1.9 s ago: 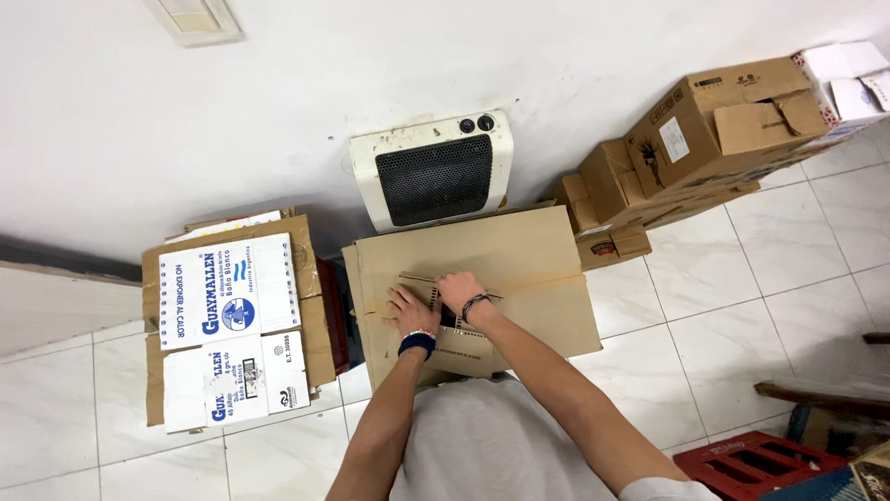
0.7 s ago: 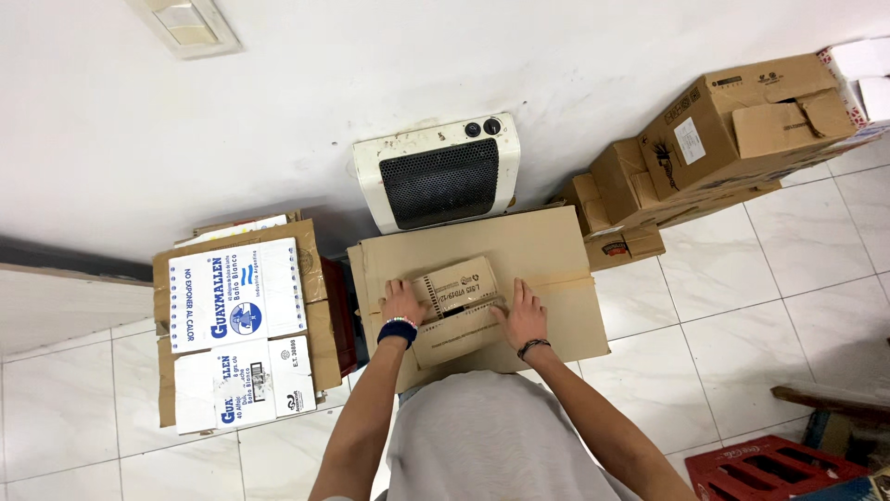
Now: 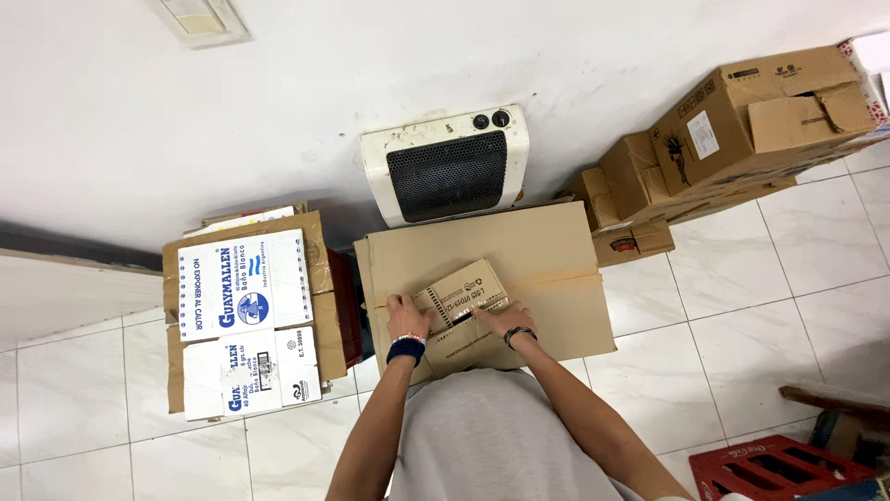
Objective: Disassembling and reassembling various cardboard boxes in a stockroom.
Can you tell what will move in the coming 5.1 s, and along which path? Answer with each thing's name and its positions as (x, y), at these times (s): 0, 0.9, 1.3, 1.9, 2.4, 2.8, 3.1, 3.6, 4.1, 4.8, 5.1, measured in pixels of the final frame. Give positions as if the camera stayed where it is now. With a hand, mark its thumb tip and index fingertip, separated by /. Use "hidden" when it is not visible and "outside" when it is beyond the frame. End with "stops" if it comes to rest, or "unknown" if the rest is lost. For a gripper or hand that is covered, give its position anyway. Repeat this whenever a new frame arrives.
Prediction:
small brown and red Triple cardboard box: (466, 315) (469, 317) (470, 313) (468, 316) (462, 314) (460, 315) (460, 314) (450, 294) (479, 311) (689, 367) (743, 311)
left hand: (438, 308)/(411, 303) (476, 309)/(460, 265) (484, 291)/(474, 257) (485, 281)/(468, 267) (466, 258)/(459, 262) (485, 292)/(479, 282) (428, 292)/(411, 291) (411, 293)/(397, 293) (426, 282)/(447, 295) (606, 299)/(609, 306) (672, 248)/(663, 260)
right hand: (471, 304)/(516, 302) (477, 266)/(481, 256) (497, 254)/(496, 253) (496, 256)/(494, 258) (479, 304)/(482, 280) (492, 306)/(498, 283) (491, 317)/(505, 311) (490, 292)/(504, 285) (544, 326)/(539, 312) (781, 393)/(788, 375) (804, 352)/(792, 339)

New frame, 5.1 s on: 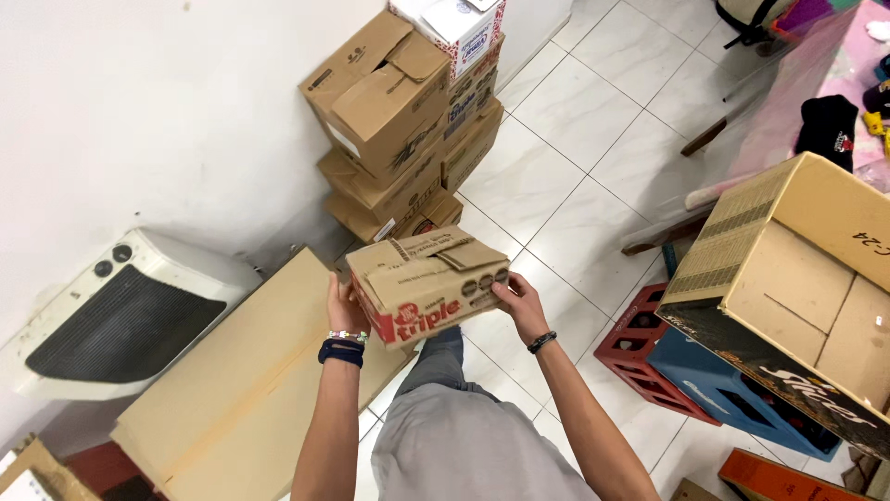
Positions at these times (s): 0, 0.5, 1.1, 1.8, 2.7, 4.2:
small brown and red Triple cardboard box: (424, 283) (424, 135) (372, 62) (370, 59) (369, 47) (369, 47)
left hand: (343, 267)/(367, 269) (349, 109)/(357, 124) (328, 86)/(320, 92) (358, 95)/(334, 108) (429, 248)/(430, 259) outside
right hand: (490, 282)/(494, 269) (485, 136)/(491, 120) (436, 53)/(434, 29) (427, 53)/(425, 25) (438, 139)/(428, 133) (256, 424)/(248, 404)

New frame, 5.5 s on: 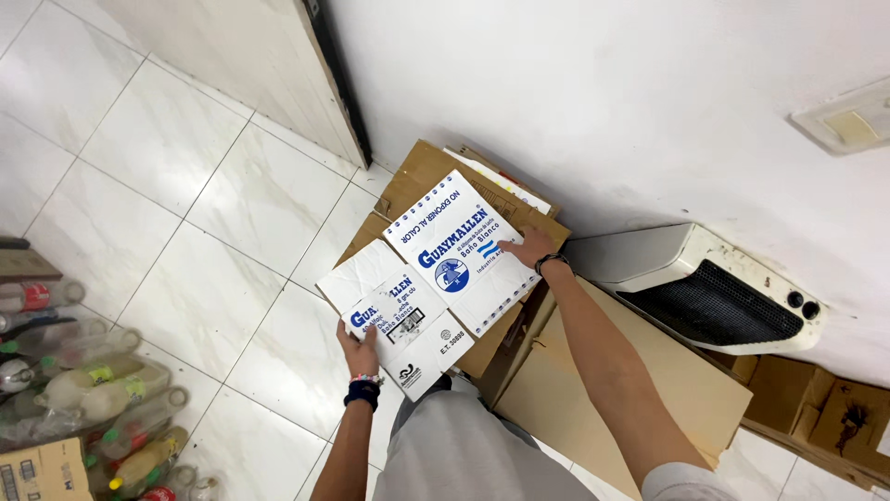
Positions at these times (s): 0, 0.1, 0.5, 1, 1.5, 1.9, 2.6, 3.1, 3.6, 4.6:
white and blue Guaymallen cardboard box: (428, 283) (427, 291) (543, 346) (673, 439) (688, 460) (681, 452) (682, 453) (667, 446) (668, 448) (676, 420)
left hand: (372, 321)/(345, 317) (359, 320)/(325, 309) (432, 295)/(413, 276) (635, 386)/(611, 376) (639, 425)/(616, 386) (612, 417)/(601, 389) (645, 464)/(649, 413) (666, 445)/(693, 406) (707, 419)/(685, 388) (654, 419)/(622, 362)
right hand: (492, 242)/(520, 225) (506, 243)/(522, 234) (663, 354)/(646, 323) (797, 485)/(735, 447) outside/(773, 475) (738, 487)/(731, 472) (693, 471)/(716, 448) (735, 461)/(746, 455) (727, 488)/(753, 471) (688, 466)/(666, 456)

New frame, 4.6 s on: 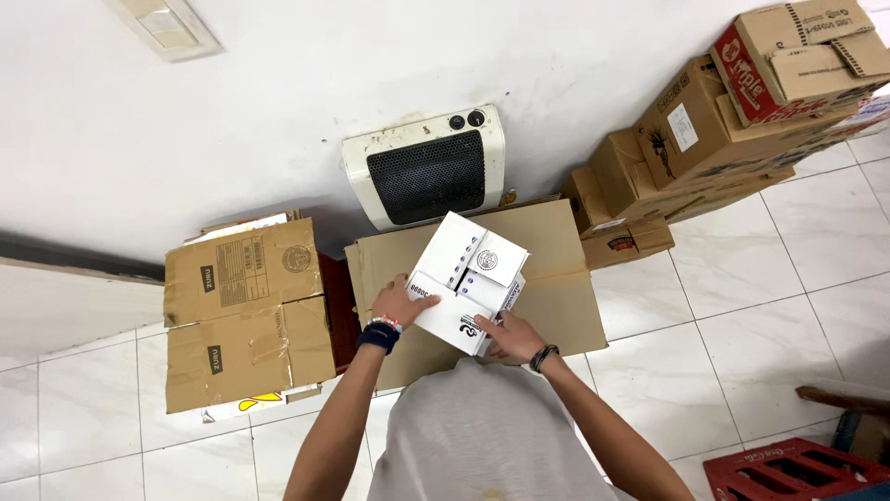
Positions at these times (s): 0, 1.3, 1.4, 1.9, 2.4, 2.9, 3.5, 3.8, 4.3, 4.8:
white and blue Guaymallen cardboard box: (464, 283) (438, 316) (438, 317) (433, 320) (440, 318) (436, 312) (442, 284) (437, 291) (442, 297) (451, 297)
left hand: (443, 297)/(408, 276) (467, 331)/(458, 282) (473, 323)/(459, 284) (451, 280)/(440, 277) (464, 303)/(456, 293) (388, 290)/(377, 302) (395, 308)/(386, 305) (407, 332)/(380, 302) (405, 327)/(386, 299) (452, 304)/(435, 263)
right hand: (473, 309)/(497, 313) (470, 303)/(469, 283) (472, 299)/(471, 279) (469, 307)/(467, 280) (485, 288)/(497, 286) (467, 298)/(482, 285) (499, 330)/(503, 325) (477, 332)/(506, 282) (476, 319)/(461, 285) (478, 268)/(507, 223)

